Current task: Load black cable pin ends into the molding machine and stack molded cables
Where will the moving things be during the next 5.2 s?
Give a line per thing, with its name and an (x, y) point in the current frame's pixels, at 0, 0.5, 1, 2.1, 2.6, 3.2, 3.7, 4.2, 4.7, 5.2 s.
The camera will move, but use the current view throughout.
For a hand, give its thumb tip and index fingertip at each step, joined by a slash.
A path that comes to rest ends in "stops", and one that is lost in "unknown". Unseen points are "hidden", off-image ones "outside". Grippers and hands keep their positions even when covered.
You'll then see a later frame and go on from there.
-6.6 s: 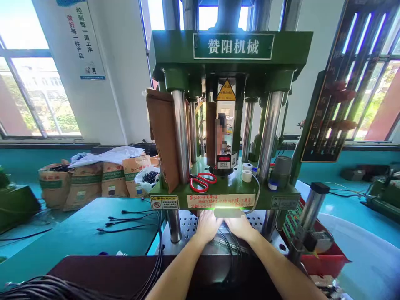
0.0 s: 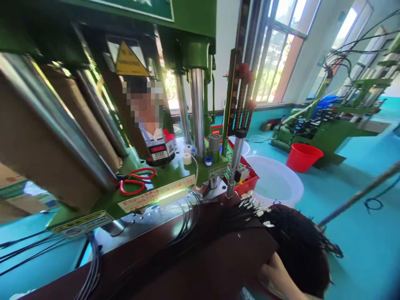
tub heaped with black cables: (300, 248) (301, 252) (302, 257) (289, 256) (291, 253) (309, 238) stops
bunch of black cables with silver plugs: hidden hidden hidden hidden hidden (237, 195) (252, 195) (258, 204) (263, 204) (263, 206)
right hand: (255, 260)/(255, 246) (256, 264)/(256, 244) (265, 257)/(259, 246) (326, 234)/(327, 238) (309, 225)/(312, 229) (300, 226)/(292, 223) (250, 191)/(241, 188) (263, 202)/(255, 194) (282, 196)/(270, 191) (282, 198)/(271, 190)

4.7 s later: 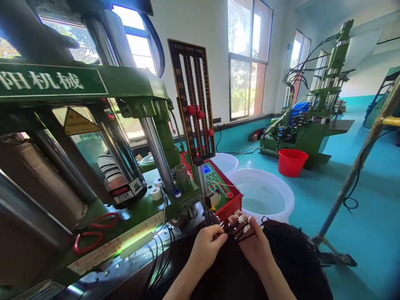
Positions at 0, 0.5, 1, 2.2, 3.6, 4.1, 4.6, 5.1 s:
bunch of black cables with silver plugs: (233, 229) (234, 232) (244, 249) (233, 235) (194, 295) (164, 296) (199, 285) (197, 285)
long slotted metal jig bar: hidden hidden hidden hidden hidden (184, 245) (205, 252) (199, 254)
left hand: (227, 235)/(225, 243) (234, 235)/(236, 241) (207, 240)/(206, 242) (236, 249)/(235, 249) (196, 297)/(208, 297) (166, 289)/(183, 289) (212, 281)/(210, 296) (208, 275)/(209, 293)
right hand: (250, 217)/(239, 213) (251, 219)/(241, 211) (245, 241)/(235, 242) (239, 237)/(242, 239) (179, 260)/(172, 274) (194, 249)/(193, 250) (212, 261)/(208, 255) (209, 271)/(205, 259)

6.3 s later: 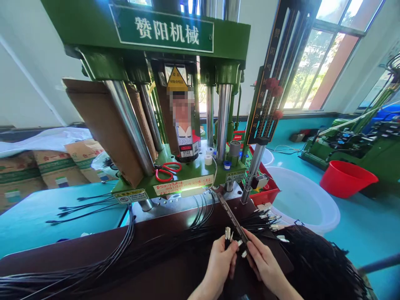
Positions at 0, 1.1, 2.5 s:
bunch of black cables with silver plugs: (229, 242) (223, 242) (218, 242)
long slotted metal jig bar: (236, 225) (234, 231) (231, 236)
left hand: (239, 234)/(236, 246) (236, 238)/(231, 244) (227, 233)/(222, 244)
right hand: (247, 240)/(240, 228) (247, 240)/(237, 232) (243, 246)/(234, 236)

